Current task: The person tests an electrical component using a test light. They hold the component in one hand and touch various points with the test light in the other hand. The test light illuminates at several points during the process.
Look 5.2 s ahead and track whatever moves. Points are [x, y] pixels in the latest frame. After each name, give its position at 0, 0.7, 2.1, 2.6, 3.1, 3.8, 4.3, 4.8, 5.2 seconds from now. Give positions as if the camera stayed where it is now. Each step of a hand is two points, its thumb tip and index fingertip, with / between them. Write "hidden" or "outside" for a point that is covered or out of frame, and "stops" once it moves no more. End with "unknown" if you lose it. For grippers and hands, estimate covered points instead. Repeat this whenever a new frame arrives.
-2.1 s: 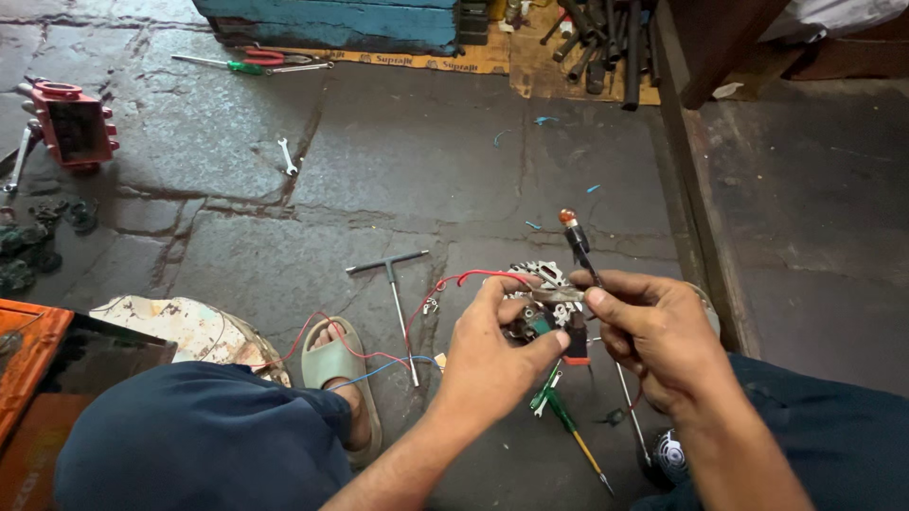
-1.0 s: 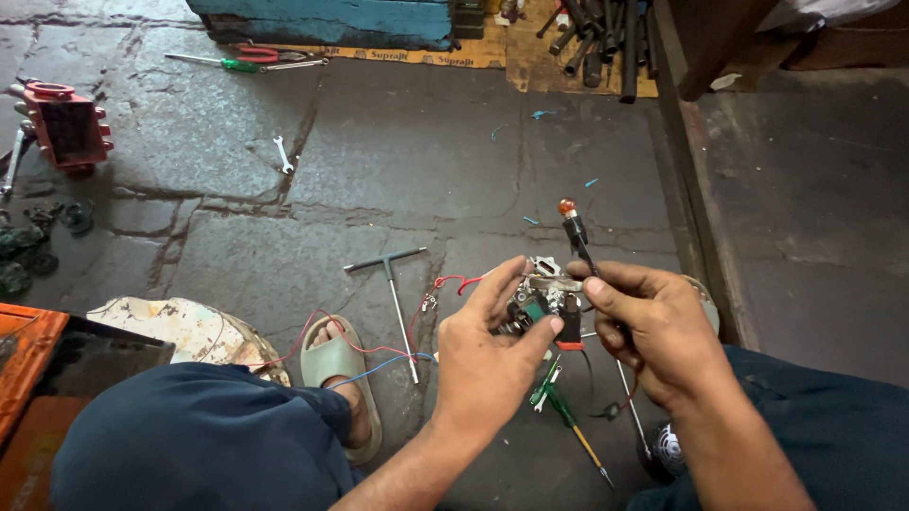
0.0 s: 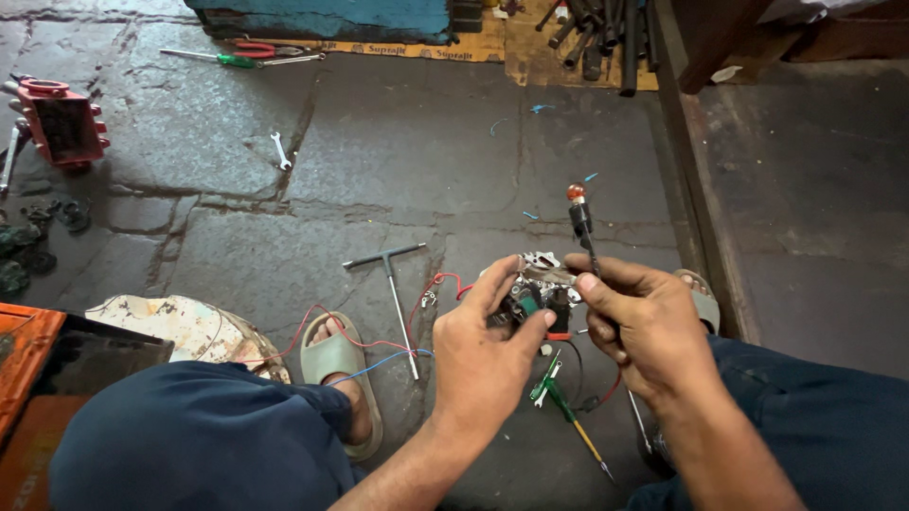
green and black voltage regulator: [537, 299] [542, 303] [522, 276] [524, 277] [526, 279] [530, 281] [531, 278] stops
test light with amber bulb: [581, 223] [569, 231] [638, 229] [785, 249] [709, 261] [692, 274] [751, 255] [727, 253] [710, 266]
left hand: [550, 313]/[516, 256] [542, 320]/[492, 249] [518, 305]/[475, 253] [517, 304]/[475, 251] [520, 306]/[479, 253] [527, 311]/[484, 253] [526, 308]/[482, 251] [526, 307]/[481, 249] [520, 302]/[477, 248]
right hand: [583, 282]/[571, 266] [577, 278]/[565, 267] [632, 268]/[595, 266] [680, 241]/[673, 237] [622, 256]/[620, 244] [601, 269]/[599, 256] [651, 252]/[643, 248] [637, 256]/[629, 251] [642, 256]/[633, 261]

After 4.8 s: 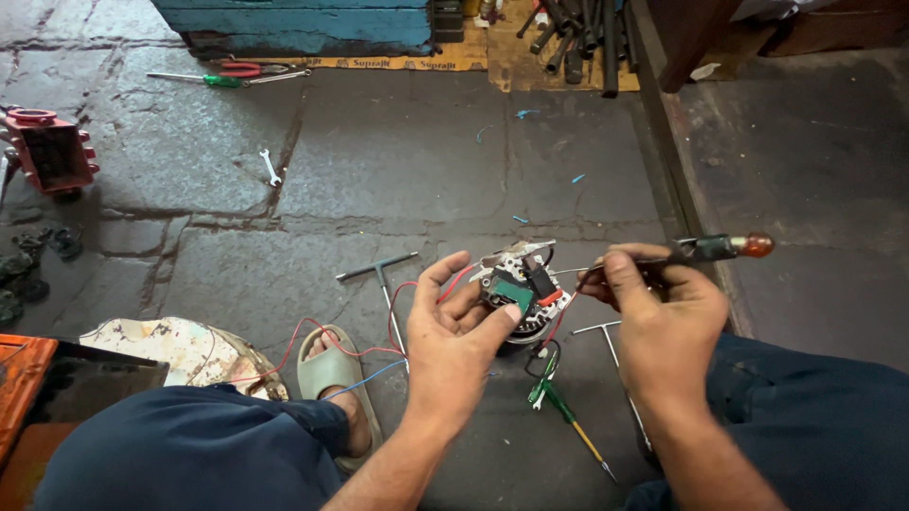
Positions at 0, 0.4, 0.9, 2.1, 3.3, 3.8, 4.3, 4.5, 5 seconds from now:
green and black voltage regulator: [517, 280] [513, 276] [509, 274] [411, 224] [437, 224] [492, 256] [506, 260] [517, 265] [557, 247]
test light with amber bulb: [704, 248] [690, 262] [723, 257] [488, 374] [495, 341] [549, 274] [644, 274] [629, 263] [651, 249]
red wire: [391, 322] [389, 322] [382, 320] [319, 315] [316, 314] [358, 314] [373, 320] [373, 315] [395, 299]
blue wire: [375, 372] [375, 372] [375, 372] [375, 372] [455, 364] [359, 394] [367, 416] [369, 411] [341, 406]
left hand: [512, 310]/[467, 255] [505, 306]/[463, 254] [508, 306]/[459, 253] [412, 244]/[361, 214] [444, 259]/[391, 200] [489, 281]/[444, 223] [495, 289]/[458, 245] [511, 293]/[467, 238] [496, 311]/[499, 297]
right hand: [618, 255]/[610, 251] [625, 255]/[617, 260] [639, 254]/[631, 254] [486, 396]/[492, 385] [537, 363]/[537, 354] [548, 318]/[536, 309] [562, 291]/[576, 264] [553, 275]/[546, 280] [598, 254]/[604, 287]

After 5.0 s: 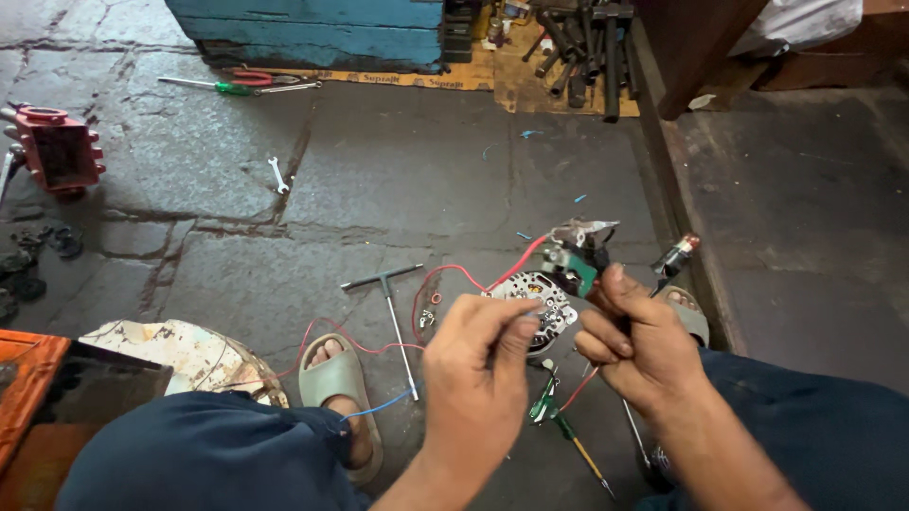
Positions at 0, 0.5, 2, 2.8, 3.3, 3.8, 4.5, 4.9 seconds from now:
green and black voltage regulator: [577, 258] [585, 278] [590, 302] [538, 288] [533, 284] [535, 288] [537, 277] [528, 283]
test light with amber bulb: [670, 264] [653, 264] [665, 259] [648, 268] [737, 273] [668, 298] [748, 257] [768, 238]
red wire: [415, 304] [406, 290] [413, 297] [406, 327] [402, 320] [402, 326] [405, 324] [409, 333]
blue wire: [386, 405] [400, 416] [396, 400] [408, 419] [409, 414] [410, 412] [398, 415] [394, 440]
left hand: [528, 318]/[530, 305] [527, 307]/[526, 288] [534, 334]/[543, 318] [539, 313]/[523, 301] [533, 306]/[519, 299] [541, 312]/[526, 296] [532, 309]/[510, 288] [509, 313]/[498, 298]
right hand: [617, 267]/[622, 299] [608, 281]/[581, 274] [598, 307]/[591, 262] [582, 291]/[580, 278] [634, 283]/[633, 275] [576, 304]/[565, 289] [647, 270]/[647, 248] [651, 256]/[668, 242]

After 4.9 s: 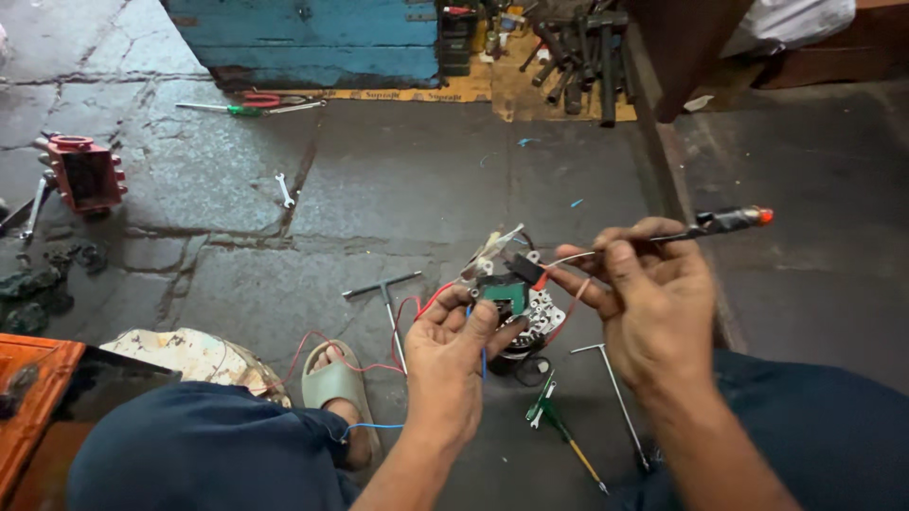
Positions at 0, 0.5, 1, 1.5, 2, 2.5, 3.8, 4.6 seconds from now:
green and black voltage regulator: [504, 277] [503, 279] [504, 284] [518, 302] [530, 325] [531, 330] [513, 312] [512, 315]
test light with amber bulb: [714, 223] [699, 241] [687, 240] [645, 196] [569, 257] [567, 256] [652, 236] [651, 239]
left hand: [486, 305]/[478, 292] [485, 305]/[477, 290] [489, 306]/[477, 295] [493, 309]/[487, 299] [507, 330]/[502, 317] [508, 335]/[509, 327] [490, 314]/[490, 315] [492, 316]/[489, 316]
right hand: [613, 246]/[627, 232] [593, 248]/[602, 242] [586, 248]/[594, 242] [594, 253]/[590, 235] [561, 297]/[539, 291] [562, 294]/[542, 290] [589, 258]/[580, 263] [586, 262]/[578, 264]

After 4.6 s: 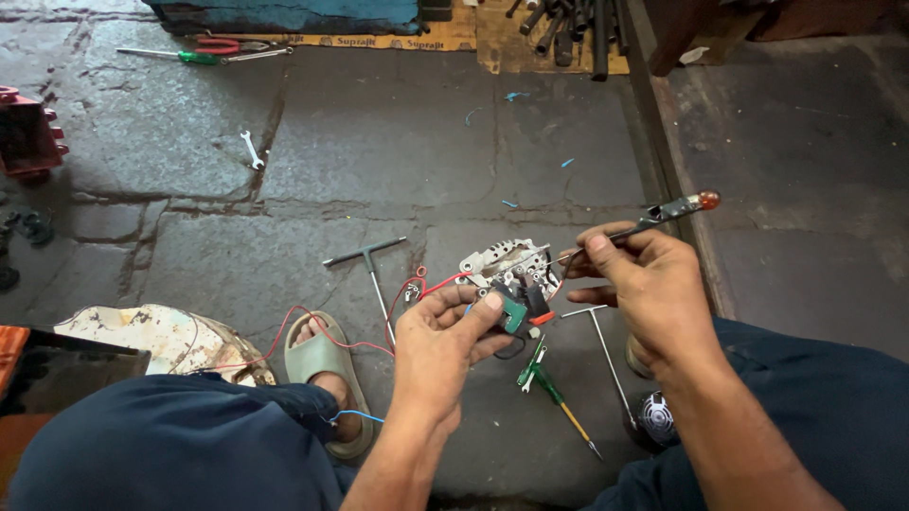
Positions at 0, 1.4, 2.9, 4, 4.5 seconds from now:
green and black voltage regulator: [513, 295] [516, 303] [490, 274] stops
test light with amber bulb: [668, 212] [645, 209] [615, 340] [617, 370] [593, 362]
red wire: [388, 319] [396, 327] [377, 319] [368, 319] [367, 320]
left hand: [491, 297]/[487, 296] [485, 306]/[490, 312] [453, 288]/[470, 289] [449, 288]/[460, 287] [454, 292]/[458, 299]
right hand: [595, 236]/[584, 238] [586, 237]/[575, 245] [530, 320]/[526, 314] [524, 336]/[521, 330] [517, 327]/[508, 320]

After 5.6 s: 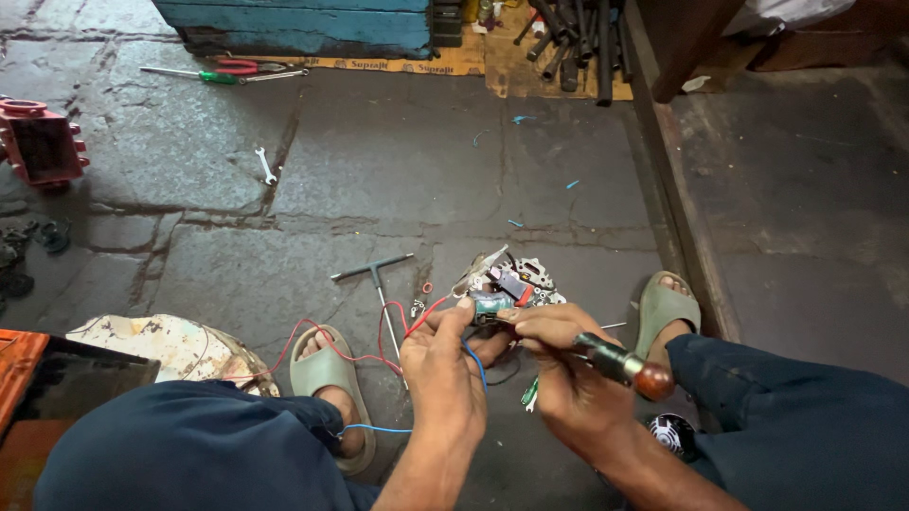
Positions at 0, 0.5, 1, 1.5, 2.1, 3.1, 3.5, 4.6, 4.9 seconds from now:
green and black voltage regulator: [493, 291] [493, 298] [497, 298] [501, 297] [502, 297] [504, 296] [503, 294] [507, 304] [516, 301]
test light with amber bulb: [606, 358] [614, 356] [616, 348] [636, 329] [663, 303] [660, 270] [714, 272] [628, 365] [630, 343]
left hand: [461, 302]/[466, 309] [470, 306]/[480, 313] [470, 305]/[478, 312] [472, 305]/[483, 312] [469, 304]/[479, 314] [470, 304]/[486, 319] [470, 304]/[484, 317] [492, 313]/[490, 325] [504, 319]/[493, 334]
right hand: [532, 336]/[526, 330] [535, 321]/[529, 311] [534, 316]/[533, 307] [554, 298]/[553, 288] [577, 289]/[568, 278] [590, 267]/[569, 268] [617, 269]/[599, 266] [538, 329]/[537, 320] [545, 322]/[539, 316]

